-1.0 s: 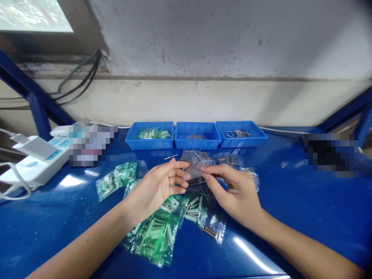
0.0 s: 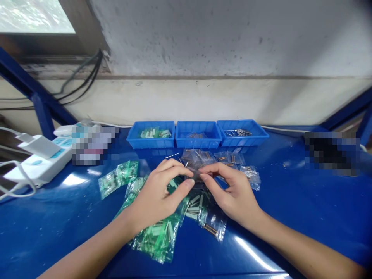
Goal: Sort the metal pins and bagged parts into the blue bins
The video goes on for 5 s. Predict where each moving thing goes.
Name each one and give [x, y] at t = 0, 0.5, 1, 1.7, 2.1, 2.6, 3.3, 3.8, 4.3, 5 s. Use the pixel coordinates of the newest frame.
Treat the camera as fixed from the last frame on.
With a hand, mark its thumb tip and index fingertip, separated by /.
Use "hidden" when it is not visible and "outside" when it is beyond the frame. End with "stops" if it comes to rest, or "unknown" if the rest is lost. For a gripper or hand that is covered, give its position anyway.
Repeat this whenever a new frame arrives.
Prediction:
small clear bag of brass pins: [196, 174] [195, 168] [196, 172] [196, 172] [235, 97] [192, 136] stops
small clear bag of brass pins: hidden hidden hidden hidden hidden [195, 172] [194, 171] [194, 168] [191, 164] [190, 165]
left hand: [189, 178]/[194, 178] [184, 173]/[189, 171] [186, 173]/[194, 175] [185, 181]/[200, 184] [194, 191]/[197, 174] [188, 189]/[188, 179] [185, 182]/[190, 171] [183, 166]/[190, 170] [185, 170]/[185, 175] [178, 160]/[184, 173]
right hand: [204, 176]/[199, 175] [203, 183]/[195, 175] [203, 176]/[196, 171] [200, 170]/[200, 181] [234, 114]/[230, 105] [199, 181]/[194, 169] [195, 177]/[194, 175] [204, 166]/[197, 162] [198, 170]/[198, 159] [201, 173]/[198, 169]

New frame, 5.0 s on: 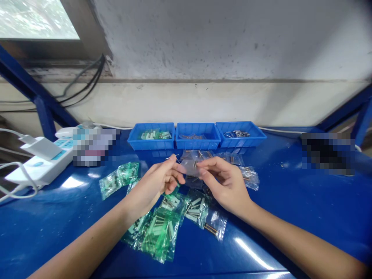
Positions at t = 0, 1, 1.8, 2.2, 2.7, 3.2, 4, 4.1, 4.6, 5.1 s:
small clear bag of brass pins: [191, 165] [188, 165] [189, 165] [196, 165] [199, 133] stops
left hand: [178, 160]/[184, 173] [182, 168]/[186, 167] [182, 164]/[184, 173] [186, 181]/[196, 181] [191, 192]/[196, 179] [184, 179]/[185, 183] [187, 178]/[191, 171] [187, 176]/[189, 177] [182, 171]/[183, 180] [181, 169]/[182, 177]
right hand: [201, 172]/[198, 168] [197, 174]/[187, 171] [201, 177]/[187, 175] [202, 167]/[198, 174] [220, 135]/[218, 133] [202, 178]/[194, 176] [202, 174]/[196, 177] [199, 175]/[193, 179] [199, 172]/[193, 170] [196, 173]/[193, 172]

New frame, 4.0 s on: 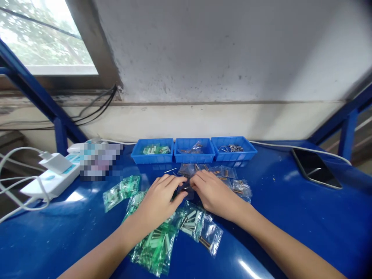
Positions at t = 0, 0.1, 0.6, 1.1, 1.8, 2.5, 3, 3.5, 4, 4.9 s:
small clear bag of brass pins: hidden hidden hidden hidden hidden [185, 182] [183, 185] [187, 192] [184, 184] [184, 190]
left hand: [184, 191]/[187, 185] [183, 189]/[185, 190] [178, 185]/[179, 194] [177, 184]/[179, 191] [180, 187]/[181, 190] [176, 183]/[178, 183] [178, 187]/[178, 189] [182, 199]/[188, 200] [177, 183]/[179, 188] [177, 185]/[178, 188]
right hand: [197, 188]/[192, 191] [194, 189]/[188, 192] [193, 186]/[188, 185] [190, 188]/[188, 186] [217, 160]/[216, 154] [192, 184]/[192, 187] [190, 191]/[187, 189] [188, 187]/[189, 199] [196, 191]/[186, 191] [195, 195]/[182, 180]

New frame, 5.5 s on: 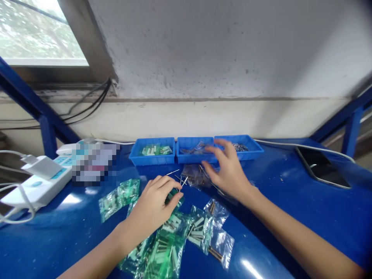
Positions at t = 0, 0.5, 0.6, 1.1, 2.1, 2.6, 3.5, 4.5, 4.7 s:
small clear bag of brass pins: [196, 176] [191, 176] [191, 179] [189, 194] [184, 197] [191, 195] [201, 149] stops
small clear bag of brass pins: hidden hidden hidden hidden hidden hidden [190, 193] [188, 184] [189, 183]
left hand: [180, 193]/[182, 191] [183, 196]/[185, 196] [184, 196]/[185, 196] [183, 189]/[178, 206] [180, 183]/[181, 196] [177, 195]/[190, 200] [180, 197]/[189, 188] [178, 182]/[184, 190] [182, 187]/[184, 191]
right hand: [208, 162]/[205, 152] [199, 181]/[195, 180] [199, 182]/[196, 184] [192, 205]/[196, 217] [197, 199]/[179, 188] [192, 188]/[190, 197] [194, 198]/[186, 180] [202, 192]/[195, 196] [201, 194]/[193, 194]

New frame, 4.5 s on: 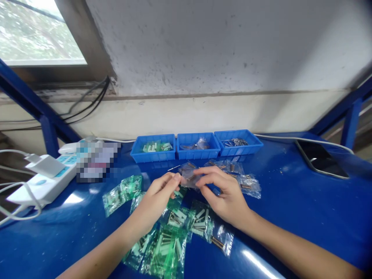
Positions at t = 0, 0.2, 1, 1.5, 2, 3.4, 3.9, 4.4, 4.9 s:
small clear bag of brass pins: [189, 178] [190, 178] [187, 186] [187, 191] [189, 186] [202, 144] stops
left hand: [179, 176]/[186, 185] [184, 181]/[185, 185] [180, 177]/[184, 187] [176, 184]/[185, 188] [178, 174]/[183, 183] [183, 190]/[187, 186] [185, 192]/[188, 190] [188, 187]/[190, 189] [178, 179]/[181, 179]
right hand: [203, 185]/[197, 189] [202, 187]/[194, 187] [202, 188]/[189, 187] [195, 184]/[187, 187] [202, 186]/[192, 187] [199, 166]/[196, 159] [192, 179]/[189, 169] [202, 167]/[196, 166] [195, 191]/[186, 185]

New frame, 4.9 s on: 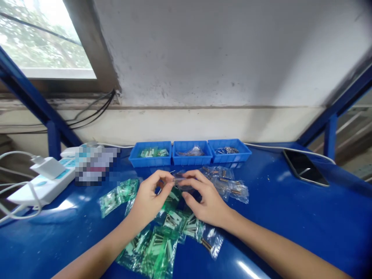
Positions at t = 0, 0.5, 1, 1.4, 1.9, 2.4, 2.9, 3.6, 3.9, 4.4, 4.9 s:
small clear bag of brass pins: [179, 181] [183, 184] [179, 187] [178, 182] [180, 186] [180, 189] [183, 188] [180, 185] [177, 180] [184, 180] hidden
left hand: [171, 182]/[173, 183] [175, 189]/[180, 188] [169, 190]/[177, 195] [174, 190]/[180, 186] [170, 190]/[179, 191] [174, 184]/[177, 194] [168, 192]/[179, 196] [174, 183]/[176, 194] [171, 185]/[172, 188] [173, 193]/[179, 192] [178, 203]/[183, 197]
right hand: [186, 194]/[178, 188] [189, 184]/[185, 183] [186, 194]/[180, 188] [189, 188]/[181, 184] [186, 189]/[182, 192] [190, 193]/[176, 184] [184, 188]/[184, 201] [192, 192]/[180, 187] [184, 197]/[178, 188] [191, 180]/[189, 184] [189, 180]/[183, 167]

